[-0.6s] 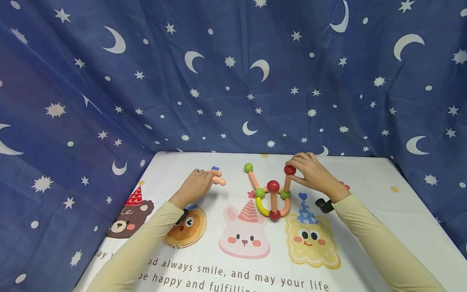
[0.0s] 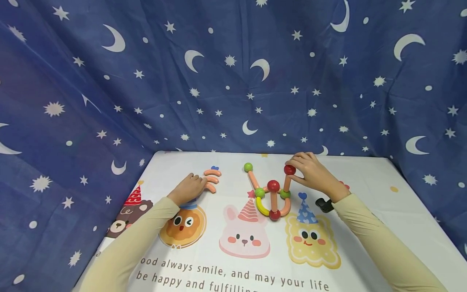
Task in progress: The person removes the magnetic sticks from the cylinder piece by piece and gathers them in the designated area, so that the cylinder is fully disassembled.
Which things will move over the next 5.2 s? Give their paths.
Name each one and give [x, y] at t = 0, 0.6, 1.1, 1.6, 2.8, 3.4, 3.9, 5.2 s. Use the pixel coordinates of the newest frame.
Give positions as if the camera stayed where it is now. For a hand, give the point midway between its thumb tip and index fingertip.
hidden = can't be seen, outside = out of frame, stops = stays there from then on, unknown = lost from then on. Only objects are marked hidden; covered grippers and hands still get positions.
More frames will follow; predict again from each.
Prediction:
left hand: [203, 184] [204, 184] [223, 174] [246, 166] [247, 161] [252, 159] [248, 159] [255, 173]

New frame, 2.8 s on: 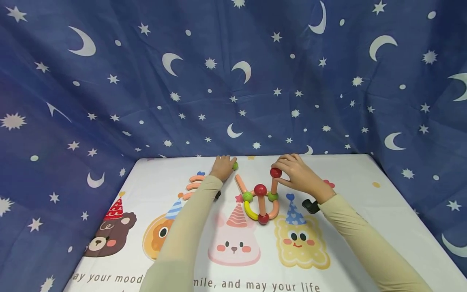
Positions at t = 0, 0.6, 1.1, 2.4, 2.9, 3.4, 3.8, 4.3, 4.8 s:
red magnetic ball: [260, 190] [260, 190] [260, 190] [260, 190] [260, 190] [260, 190] [260, 190] [263, 197] [263, 201]
left hand: [234, 165] [238, 162] [234, 162] [241, 177] [249, 186] [254, 184] [259, 190] [263, 197] [263, 201]
right hand: [273, 175] [273, 175] [273, 175] [273, 175] [274, 176] [275, 175] [273, 189] [265, 201] [262, 207]

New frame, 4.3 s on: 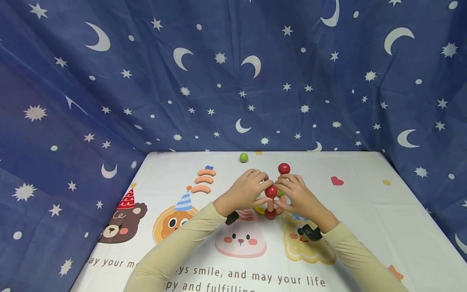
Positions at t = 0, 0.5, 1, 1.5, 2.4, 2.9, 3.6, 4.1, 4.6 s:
red magnetic ball: [271, 191] [271, 195] [270, 195] [270, 195] [266, 197] [265, 187] [249, 178] [233, 156] [234, 153]
left hand: [271, 191] [270, 195] [270, 195] [269, 196] [268, 195] [265, 187] [248, 178] [233, 156] [233, 153]
right hand: [273, 196] [270, 202] [268, 201] [267, 202] stops

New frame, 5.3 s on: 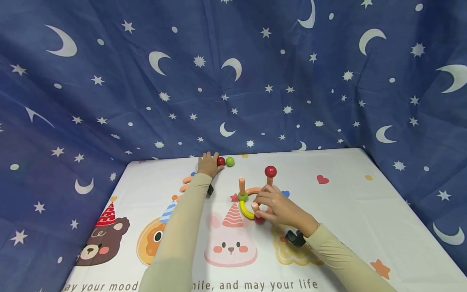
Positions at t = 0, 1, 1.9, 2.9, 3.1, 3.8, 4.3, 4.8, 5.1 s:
left hand: [220, 161] [236, 171] [265, 200] [269, 171] stops
right hand: [254, 211] [258, 206] [273, 188] [267, 181] [267, 181] [266, 182] [267, 181] [269, 180] [267, 177]

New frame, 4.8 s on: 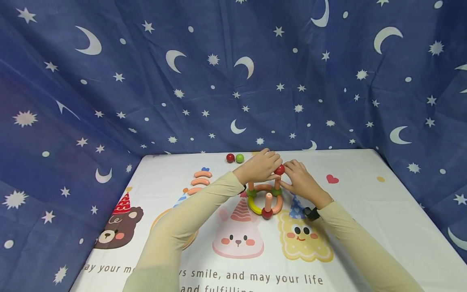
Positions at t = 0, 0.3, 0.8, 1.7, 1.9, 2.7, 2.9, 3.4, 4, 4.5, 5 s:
red magnetic ball: [279, 170] [279, 170] [276, 173] [275, 160] [268, 160] [225, 147] [221, 149] [221, 158] stops
left hand: [278, 170] [278, 171] [277, 174] [273, 160] [267, 160] [226, 148] [221, 150] [221, 158] [221, 158] [215, 157] [243, 175]

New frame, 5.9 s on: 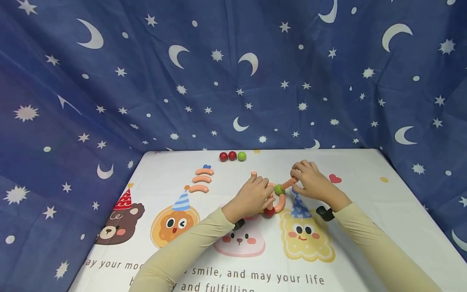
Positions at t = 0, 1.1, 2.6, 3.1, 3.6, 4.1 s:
straight peach magnetic stick: [289, 183] [288, 188] [308, 181] [317, 179] stops
right hand: [292, 183] [287, 188] [309, 182] [318, 178] [319, 179] [327, 179]

